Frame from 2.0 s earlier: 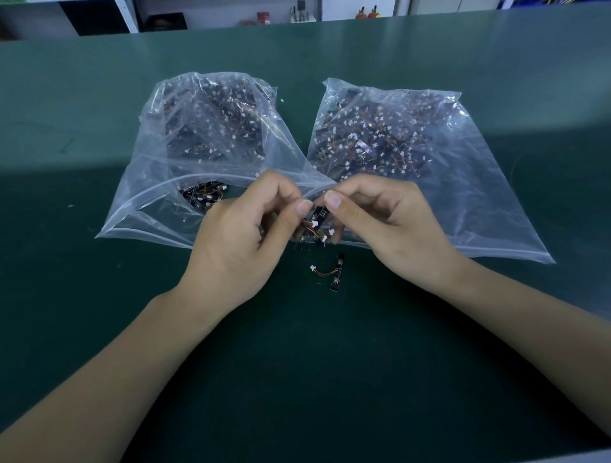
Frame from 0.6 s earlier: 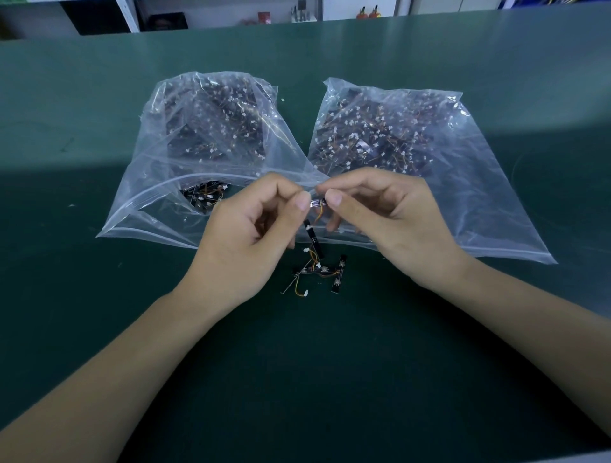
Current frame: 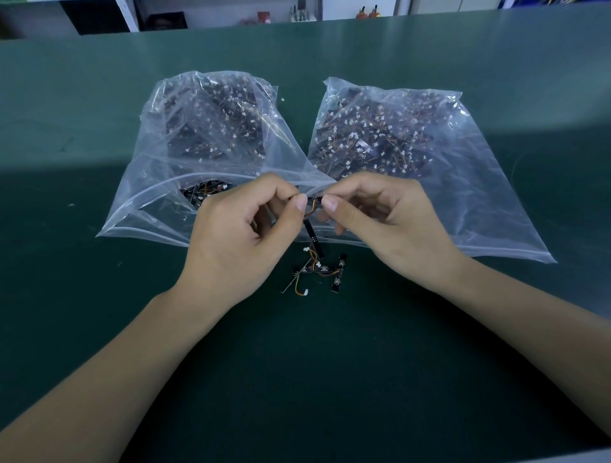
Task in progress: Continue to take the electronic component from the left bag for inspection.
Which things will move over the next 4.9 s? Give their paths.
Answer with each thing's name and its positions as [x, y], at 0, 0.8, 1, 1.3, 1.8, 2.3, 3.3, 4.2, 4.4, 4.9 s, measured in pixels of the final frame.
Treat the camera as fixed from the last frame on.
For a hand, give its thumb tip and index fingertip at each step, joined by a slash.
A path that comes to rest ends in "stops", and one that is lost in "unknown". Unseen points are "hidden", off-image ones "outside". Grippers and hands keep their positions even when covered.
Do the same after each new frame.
small black circuit strip with wires: [314, 202] [314, 205] [314, 205] [318, 204] [330, 220] [351, 222] [335, 233] hidden hidden hidden
small black circuit strip with wires: [313, 239] [313, 239] [313, 239] [313, 239] [313, 239] [308, 242] [298, 247] [299, 216] [300, 216] [313, 190]
small black circuit strip with wires: [313, 268] [313, 268] [313, 268] [313, 268] [313, 268] [313, 268] [313, 268] [322, 238] [321, 253] [352, 209]
left hand: [297, 199]/[294, 216] [298, 206]/[293, 224] [299, 208]/[294, 224] [300, 202]/[301, 214] [311, 211]/[311, 210] [333, 219]/[330, 217] [316, 252]/[314, 248] [308, 210]/[303, 216] [312, 214]/[312, 217] [301, 197]/[292, 192]
right hand: [327, 203]/[321, 206] [326, 207]/[322, 212] [327, 208]/[323, 215] [332, 206]/[328, 212] [361, 237]/[347, 212] [361, 221]/[351, 205] [336, 233]/[336, 215] [325, 213]/[337, 242] [318, 232]/[328, 253] [352, 197]/[352, 219]

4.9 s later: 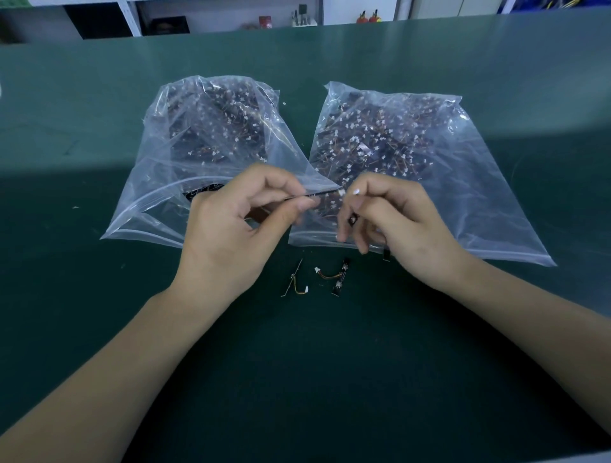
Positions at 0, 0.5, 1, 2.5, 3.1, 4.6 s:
small black circuit strip with wires: [316, 194] [323, 200] [323, 201] [323, 200] [336, 224] hidden
small black circuit strip with wires: [354, 212] [400, 192] [402, 192] [378, 214] [383, 204] [345, 222]
left hand: [303, 201]/[295, 195] [311, 205]/[304, 196] [310, 208]/[306, 208] [294, 197]/[298, 198] [318, 230]/[323, 228] [327, 231]/[320, 237]
right hand: [354, 201]/[354, 222] [337, 205]/[385, 202] [336, 205]/[384, 198] [350, 228]/[371, 221] [352, 213]/[379, 208] [340, 241]/[326, 214]

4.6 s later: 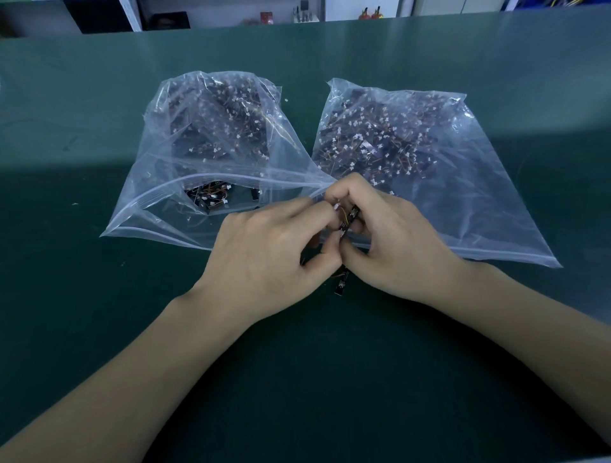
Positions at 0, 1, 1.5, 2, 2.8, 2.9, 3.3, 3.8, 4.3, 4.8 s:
small black circuit strip with wires: [348, 221] [325, 202] [328, 202] [326, 191] [328, 220] [335, 224] [339, 217] [339, 220] [338, 223] hidden
left hand: [330, 230]/[323, 235] [307, 205]/[305, 211] [310, 206]/[306, 213] [295, 193]/[302, 191] [302, 213]/[304, 219] [308, 221]/[310, 227] [311, 211]/[313, 213] [331, 230]/[332, 225] [366, 297]/[340, 270] [346, 283]/[340, 281]
right hand: [343, 240]/[329, 212] [335, 206]/[325, 209] [338, 206]/[328, 209] [353, 218]/[338, 181] [356, 221]/[341, 214] [360, 213]/[345, 205] [358, 209]/[345, 201] [357, 212]/[342, 205] [355, 216]/[339, 205] [352, 223]/[336, 212]

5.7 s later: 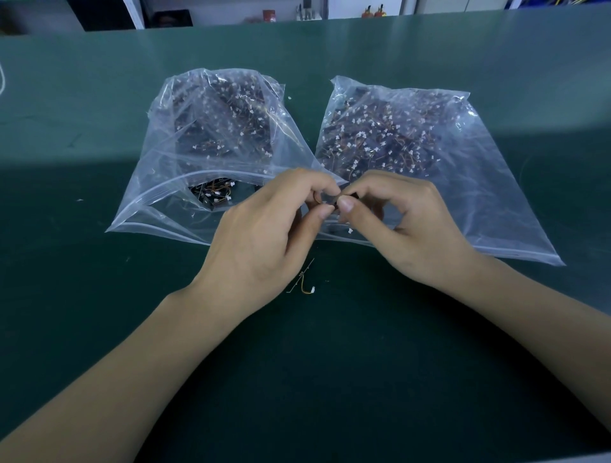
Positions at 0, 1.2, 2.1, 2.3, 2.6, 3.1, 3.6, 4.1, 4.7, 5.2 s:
small black circuit strip with wires: [335, 200] [335, 204] [351, 214] [348, 218] [353, 217] hidden hidden hidden hidden hidden
small black circuit strip with wires: [302, 276] [302, 276] [302, 276] [302, 276] [302, 276] [314, 276] [315, 272] [313, 194] [327, 203] [331, 207]
left hand: [321, 210]/[329, 190] [322, 211]/[337, 199] [333, 205]/[330, 214] [320, 225]/[336, 224] [336, 223]/[344, 224] [325, 279]/[290, 274] [319, 276]/[311, 273] [301, 197]/[301, 203] [312, 208]/[313, 227] [314, 210]/[313, 231]
right hand: [341, 200]/[336, 215] [343, 201]/[342, 221] [364, 207]/[355, 198] [364, 208]/[354, 198] [363, 207]/[352, 198] [346, 217]/[344, 217] [332, 206]/[322, 210] [326, 193]/[326, 210] [344, 194]/[340, 222] [343, 198]/[343, 226]

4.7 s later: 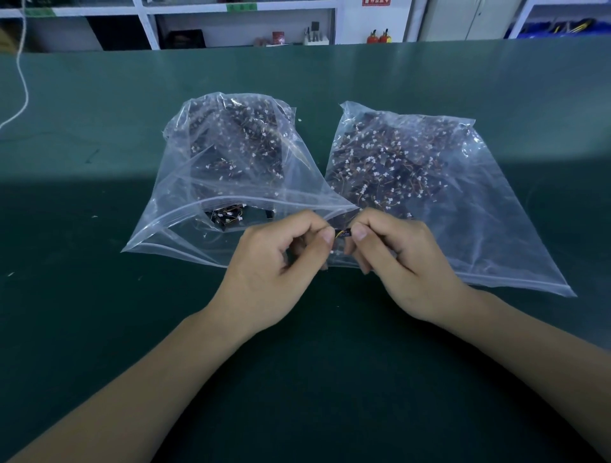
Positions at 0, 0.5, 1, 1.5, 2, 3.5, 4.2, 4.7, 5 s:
small black circuit strip with wires: [342, 232] [345, 236] [341, 239] [341, 221] [355, 244] [349, 252] hidden hidden hidden
small black circuit strip with wires: hidden hidden hidden hidden hidden [265, 235] [349, 232] [347, 240] [341, 238]
left hand: [325, 234]/[325, 253] [328, 237]/[325, 257] [324, 241]/[322, 259] [316, 223]/[323, 220] [330, 238]/[336, 241] [282, 231]/[277, 233] [335, 224]/[347, 231] [330, 222]/[339, 235] [323, 212]/[326, 225]
right hand: [357, 222]/[352, 249] [356, 226]/[355, 253] [351, 230]/[353, 255] [360, 266]/[355, 237] [371, 241]/[362, 227] [366, 254]/[351, 236] [361, 221]/[357, 246] [354, 220]/[360, 255] [358, 220]/[361, 254]

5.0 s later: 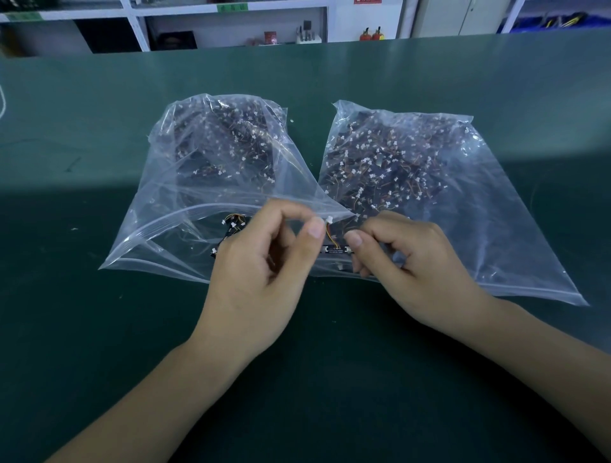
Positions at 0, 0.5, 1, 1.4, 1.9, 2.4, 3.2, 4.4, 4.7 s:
small black circuit strip with wires: [336, 249] [337, 245] [339, 247] [336, 246] [341, 232] [352, 260] [350, 263] hidden hidden
tangled bunch of wired circuit strips: [236, 224] [236, 224] [236, 224] [236, 224] [236, 224] [236, 224] [249, 236] [246, 229] [275, 235]
left hand: [315, 222]/[319, 236] [321, 235]/[319, 266] [324, 241]/[318, 268] [322, 242]/[316, 269] [316, 230]/[316, 246] [329, 255]/[326, 261] [268, 228]/[252, 235] [248, 227]/[248, 231] [283, 222]/[284, 230]
right hand: [353, 229]/[359, 265] [348, 239]/[353, 260] [349, 240]/[352, 265] [345, 239]/[348, 263] [351, 272]/[348, 241] [368, 254]/[355, 240] [362, 262]/[351, 252] [345, 259]/[346, 248] [349, 239]/[348, 253]

